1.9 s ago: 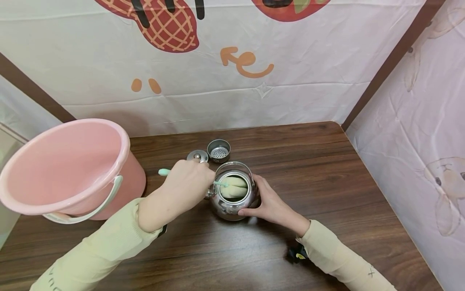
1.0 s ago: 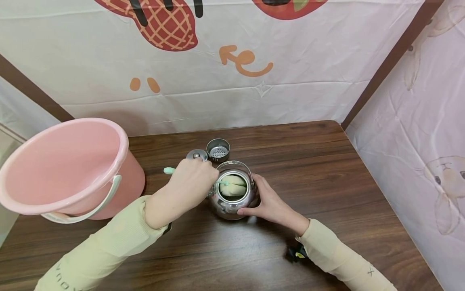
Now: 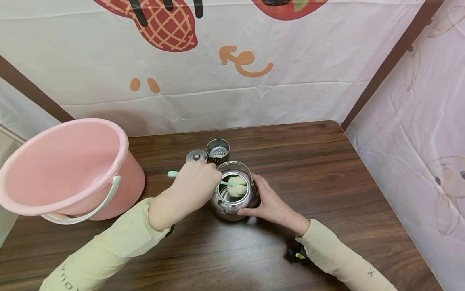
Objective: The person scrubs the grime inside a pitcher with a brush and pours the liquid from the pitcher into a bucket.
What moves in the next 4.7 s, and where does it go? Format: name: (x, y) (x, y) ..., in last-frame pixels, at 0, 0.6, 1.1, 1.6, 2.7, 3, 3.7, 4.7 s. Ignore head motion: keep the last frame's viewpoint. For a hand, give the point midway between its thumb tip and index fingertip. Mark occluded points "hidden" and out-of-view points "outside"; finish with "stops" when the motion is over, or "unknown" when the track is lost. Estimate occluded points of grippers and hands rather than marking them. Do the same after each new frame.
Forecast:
left hand: (200, 187) (197, 186) (190, 185) (188, 183) (197, 180) stops

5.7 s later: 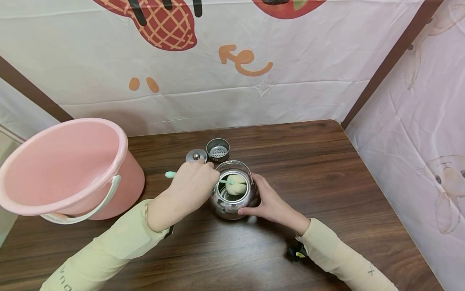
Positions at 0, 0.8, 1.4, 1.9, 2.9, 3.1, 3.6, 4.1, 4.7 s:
sponge brush with mint green handle: (225, 182) (223, 188) (220, 190) (219, 189) (223, 189) (223, 188) (225, 185) stops
left hand: (198, 180) (196, 187) (191, 188) (189, 186) (195, 185) stops

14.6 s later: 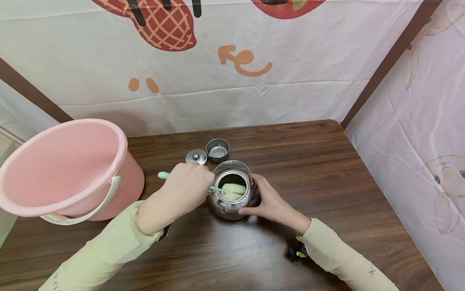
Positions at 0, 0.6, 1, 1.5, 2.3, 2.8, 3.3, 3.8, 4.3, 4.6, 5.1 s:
sponge brush with mint green handle: (219, 190) (222, 187) (223, 185) (220, 182) (217, 184) (214, 185) (210, 185) (206, 184) (202, 174) (202, 167) (197, 165)
left hand: (191, 187) (195, 185) (196, 186) (193, 182) (189, 186) (185, 187) (179, 189) (173, 189) (170, 184) (171, 180) (170, 174)

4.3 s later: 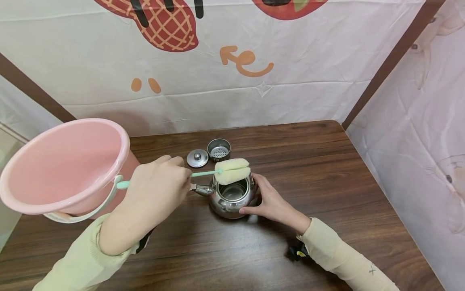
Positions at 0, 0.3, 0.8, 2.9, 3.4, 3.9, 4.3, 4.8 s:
sponge brush with mint green handle: (203, 174) (204, 166) (198, 164) (151, 191) (145, 197) (144, 202) (146, 206) (146, 207)
left hand: (172, 183) (173, 179) (172, 173) (129, 204) (124, 211) (124, 215) (127, 222) (126, 224)

